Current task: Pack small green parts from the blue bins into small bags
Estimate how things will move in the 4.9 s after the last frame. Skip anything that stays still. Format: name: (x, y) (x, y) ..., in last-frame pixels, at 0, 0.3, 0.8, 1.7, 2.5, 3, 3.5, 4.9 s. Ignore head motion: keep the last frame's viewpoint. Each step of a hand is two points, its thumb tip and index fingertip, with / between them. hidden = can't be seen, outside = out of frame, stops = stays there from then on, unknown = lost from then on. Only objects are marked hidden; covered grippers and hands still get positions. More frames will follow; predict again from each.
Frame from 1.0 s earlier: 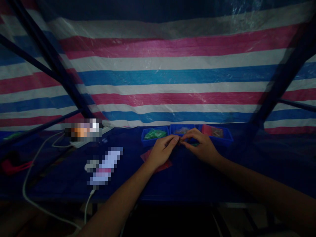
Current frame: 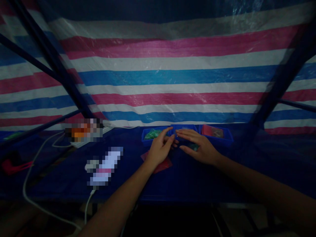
small bag of green parts: (194, 147) (194, 147) (194, 147) hidden (185, 151) (183, 149) (184, 147) (180, 142)
left hand: (175, 137)/(175, 128) (174, 135)/(175, 131) (176, 140)/(172, 129) (173, 144)/(176, 140) (176, 144)/(179, 142) (179, 151)/(183, 145) (181, 146)/(181, 141) (178, 140)/(178, 132)
right hand: (182, 149)/(176, 135) (180, 156)/(172, 145) (185, 143)/(178, 134) (184, 143)/(181, 133) (183, 152)/(180, 150) (183, 155)/(180, 149) (186, 150)/(181, 146) (183, 141)/(184, 136)

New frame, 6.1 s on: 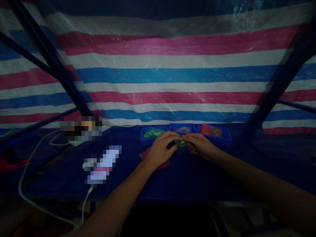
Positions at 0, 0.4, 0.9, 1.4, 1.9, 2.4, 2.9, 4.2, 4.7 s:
small bag of green parts: (181, 142) (180, 138) (179, 135) (181, 140) (178, 134) (182, 142) (160, 131) hidden hidden
small clear plastic bag: hidden hidden (180, 149) (180, 149) (180, 149) (179, 149) (178, 149) (178, 139) (181, 141)
left hand: (179, 145)/(184, 140) (180, 143)/(178, 127) (178, 140)/(179, 136) (186, 153)/(184, 133) (175, 138)/(174, 127) (182, 147)/(184, 138) (160, 130)/(161, 126) (178, 143)/(180, 136) (180, 144)/(181, 144)
right hand: (183, 136)/(188, 143) (182, 138)/(187, 142) (186, 131)/(185, 140) (184, 135)/(190, 142) (187, 130)/(183, 139) (184, 135)/(186, 143) (179, 149)/(179, 149) (182, 144)/(181, 138) (182, 146)/(179, 139)

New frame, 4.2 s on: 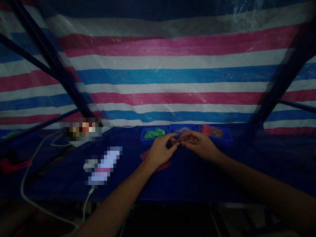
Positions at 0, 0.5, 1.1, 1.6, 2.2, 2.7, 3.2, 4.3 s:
small clear plastic bag: (179, 140) (181, 141) (180, 139) (180, 139) (182, 141) (182, 141) (182, 141) (190, 130)
left hand: (179, 144)/(181, 136) (181, 144)/(182, 145) (181, 143)/(182, 143) (178, 143)/(180, 143) (180, 145)/(183, 145) (180, 146)/(182, 145) (180, 144)/(182, 144) (166, 138)/(169, 135)
right hand: (183, 145)/(182, 138) (183, 146)/(180, 140) (182, 145)/(181, 137) (182, 143)/(182, 136) (183, 146)/(182, 140) (183, 147)/(182, 139) (182, 145)/(181, 138) (194, 130)/(192, 129)

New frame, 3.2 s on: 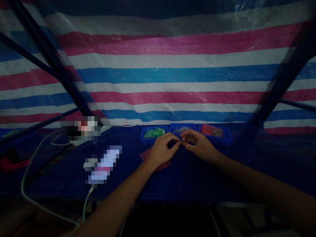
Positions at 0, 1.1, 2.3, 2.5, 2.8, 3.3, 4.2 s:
small clear plastic bag: (182, 140) (190, 129) hidden hidden hidden hidden hidden
left hand: (180, 143)/(182, 144) (166, 137)/(169, 134) (174, 137)/(172, 132) (178, 142)/(176, 135) (178, 146)/(178, 138) (178, 148)/(180, 138) (177, 139)/(177, 132)
right hand: (182, 144)/(181, 137) (194, 129)/(192, 128) (180, 146)/(180, 139) (182, 143)/(182, 138) (181, 145)/(181, 142) (182, 149)/(180, 143) (183, 140)/(183, 136)

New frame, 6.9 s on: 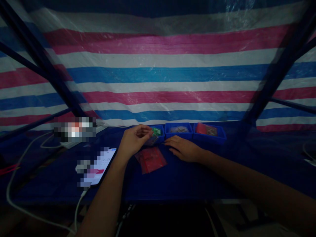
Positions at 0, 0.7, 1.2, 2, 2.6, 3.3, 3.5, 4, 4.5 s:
small clear plastic bag: (153, 138) (157, 138) (171, 138) (173, 135) (174, 136) (172, 138) (172, 132) hidden hidden
left hand: (153, 133)/(152, 130) (157, 131)/(155, 128) (169, 140)/(169, 132) (170, 141)/(170, 132) (174, 143)/(175, 136) (171, 140)/(173, 140) (170, 139)/(171, 133) (163, 145)/(166, 144) (160, 153)/(166, 151)
right hand: (171, 151)/(164, 146) (171, 147)/(167, 143) (174, 139)/(175, 136) (176, 137)/(176, 136) (176, 137)/(173, 136) (175, 141)/(174, 137) (179, 133)/(177, 132) (177, 141)/(171, 137) (173, 154)/(167, 149)

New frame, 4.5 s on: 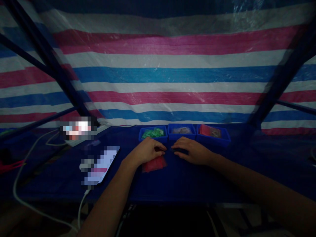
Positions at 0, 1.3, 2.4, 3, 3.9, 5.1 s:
small clear plastic bag: (175, 150) (175, 150) (175, 141) (177, 143) (175, 137) hidden
red translucent zip bag: (155, 164) (155, 164) (155, 164) (155, 164) (155, 164) (156, 154)
left hand: (162, 153)/(169, 152) (169, 140)/(172, 135) (175, 142)/(175, 137) (175, 148)/(178, 140) (173, 142)/(176, 141) (162, 165)/(166, 162)
right hand: (176, 155)/(170, 150) (183, 134)/(180, 132) (179, 143)/(178, 139) (178, 150)/(176, 142) (179, 142)/(178, 142) (180, 144)/(175, 138)

